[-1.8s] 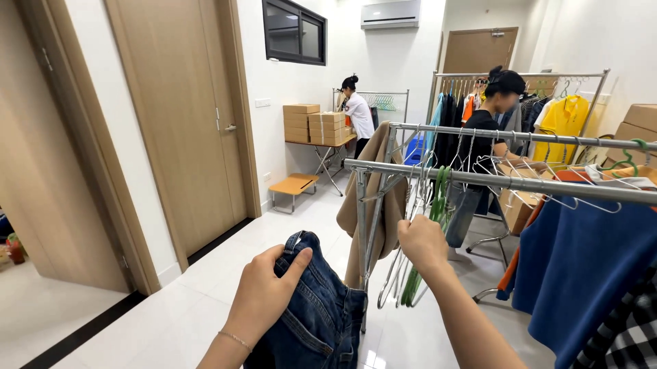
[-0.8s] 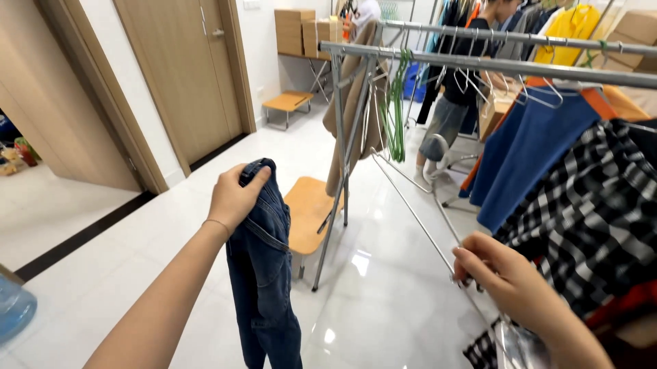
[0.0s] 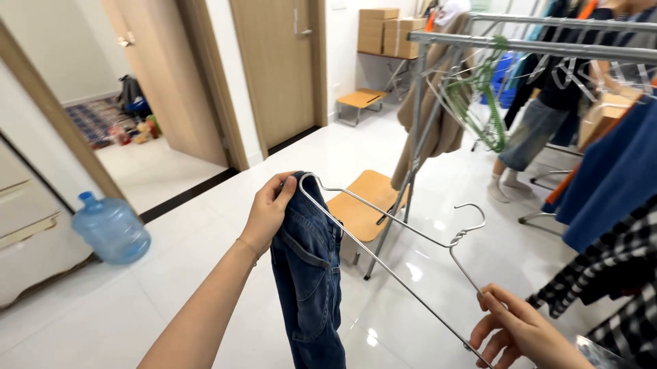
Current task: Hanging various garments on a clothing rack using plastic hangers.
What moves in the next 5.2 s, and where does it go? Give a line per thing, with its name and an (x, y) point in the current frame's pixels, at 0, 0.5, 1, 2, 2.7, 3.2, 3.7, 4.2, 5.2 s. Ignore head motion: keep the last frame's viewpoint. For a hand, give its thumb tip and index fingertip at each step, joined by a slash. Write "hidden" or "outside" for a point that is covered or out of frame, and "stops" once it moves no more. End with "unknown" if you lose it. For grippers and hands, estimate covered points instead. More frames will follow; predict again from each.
blue denim jeans: (308, 277) (272, 280) (269, 234) (300, 213) (261, 261) (199, 280) (191, 303) (169, 325) (171, 309)
notched silver metal hanger: (416, 256) (387, 252) (346, 209) (346, 195) (312, 229) (273, 243) (265, 220) (171, 294) (92, 254)
left hand: (293, 179)/(301, 177) (283, 193)/(282, 186) (241, 163)/(244, 167) (258, 138)/(270, 145) (147, 204)/(183, 200) (80, 240)/(117, 229) (45, 232)/(91, 221) outside outside
right hand: (481, 289)/(484, 315) (447, 277)/(449, 294) (396, 229)/(398, 241) (386, 208)/(380, 218) (320, 244)/(323, 239) (295, 236)/(286, 218) (235, 256)/(220, 250) (287, 249)/(290, 250) (275, 217)/(274, 224)

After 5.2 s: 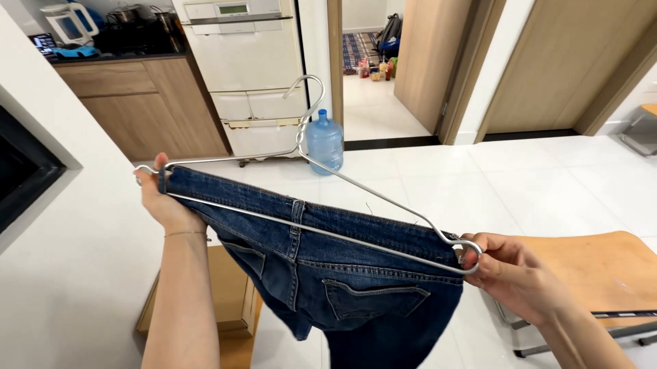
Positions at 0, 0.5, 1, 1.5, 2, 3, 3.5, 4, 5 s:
blue denim jeans: (328, 277) (356, 281) (499, 335) (520, 362) (474, 339) (464, 348) (462, 342) outside hidden
notched silver metal hanger: (303, 190) (337, 204) (404, 263) (440, 341) (433, 333) (405, 307) (531, 361) outside hidden
left hand: (137, 172)/(165, 157) (237, 182)/(223, 197) (460, 277)/(429, 282) (516, 305)/(478, 327) (473, 282)/(458, 309) (519, 299)/(488, 315) outside outside outside
right hand: (478, 261)/(470, 267) (510, 271)/(496, 260) (537, 310)/(553, 300) (611, 307)/(620, 317) (529, 261)/(529, 251) (559, 276)/(561, 255) outside outside unknown

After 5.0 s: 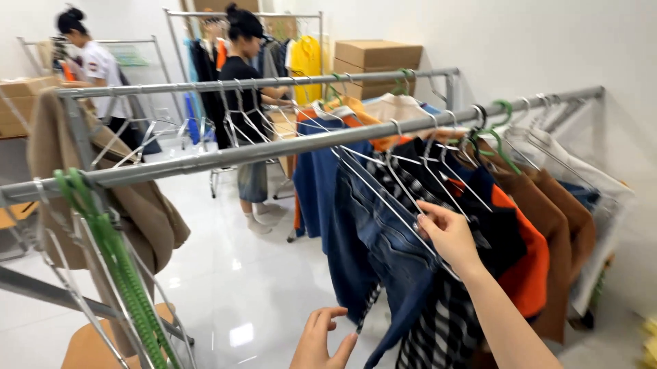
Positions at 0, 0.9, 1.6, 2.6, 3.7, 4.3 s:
blue denim jeans: (385, 251) (409, 329) stops
notched silver metal hanger: (395, 195) (403, 212) (403, 212) (403, 212) (403, 212) hidden
left hand: (353, 336)/(347, 314) outside outside outside outside unknown
right hand: (420, 219)/(416, 205) outside unknown

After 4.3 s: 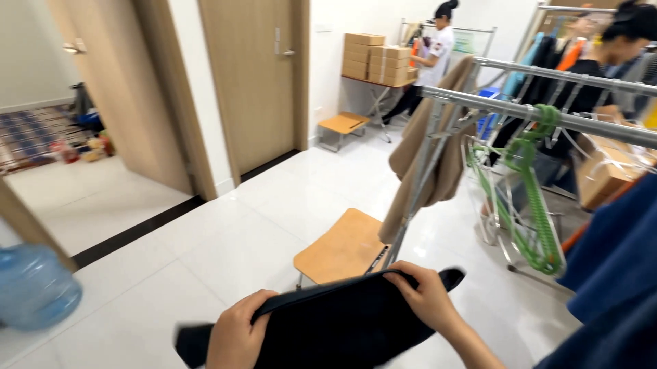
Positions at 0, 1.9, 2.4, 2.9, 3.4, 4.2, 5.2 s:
black graphic T-shirt: (334, 328) (219, 342) (300, 307) (288, 287) (255, 333) outside (384, 271)
right hand: (389, 277)/(384, 275) (344, 287)/(341, 285) (291, 214)/(287, 220) (334, 170)/(329, 178) (310, 243)/(323, 245) (302, 280)/(306, 260) (583, 223)/(579, 224)

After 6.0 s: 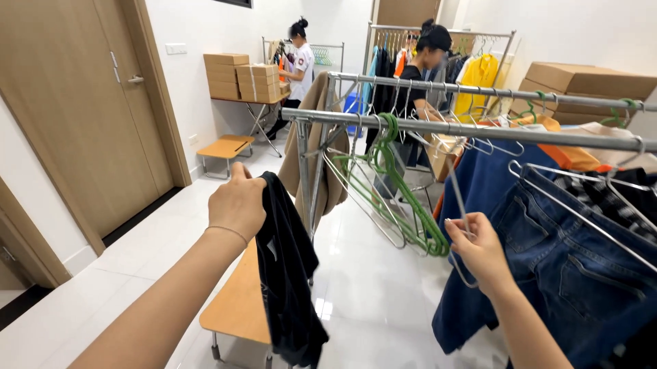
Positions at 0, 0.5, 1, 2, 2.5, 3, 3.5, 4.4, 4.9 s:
black graphic T-shirt: (289, 272) outside outside outside outside outside outside outside (545, 272)
gray wire hanger: (459, 215) (463, 359) outside outside outside outside outside outside (580, 214)
left hand: (248, 204)/(261, 196) (238, 307)/(253, 296) outside outside outside outside outside outside/(353, 367) unknown
right hand: (450, 224)/(455, 225) outside outside outside outside outside outside outside (638, 258)/(630, 263)

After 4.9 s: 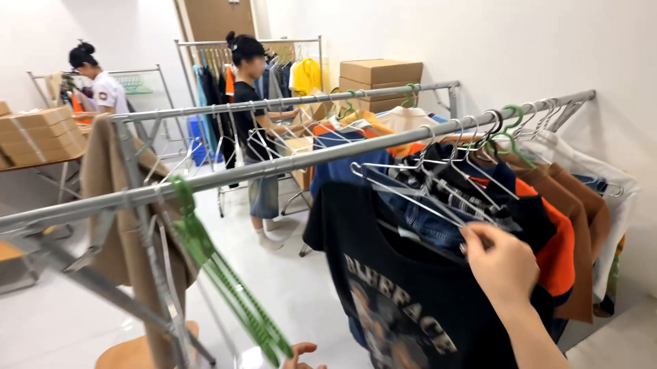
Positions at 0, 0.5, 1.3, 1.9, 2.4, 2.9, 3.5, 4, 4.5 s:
black graphic T-shirt: (411, 302) (393, 268) (400, 284) stops
gray wire hanger: (416, 210) (400, 190) stops
right hand: (466, 230)/(463, 236) (421, 214)/(417, 197) outside unknown

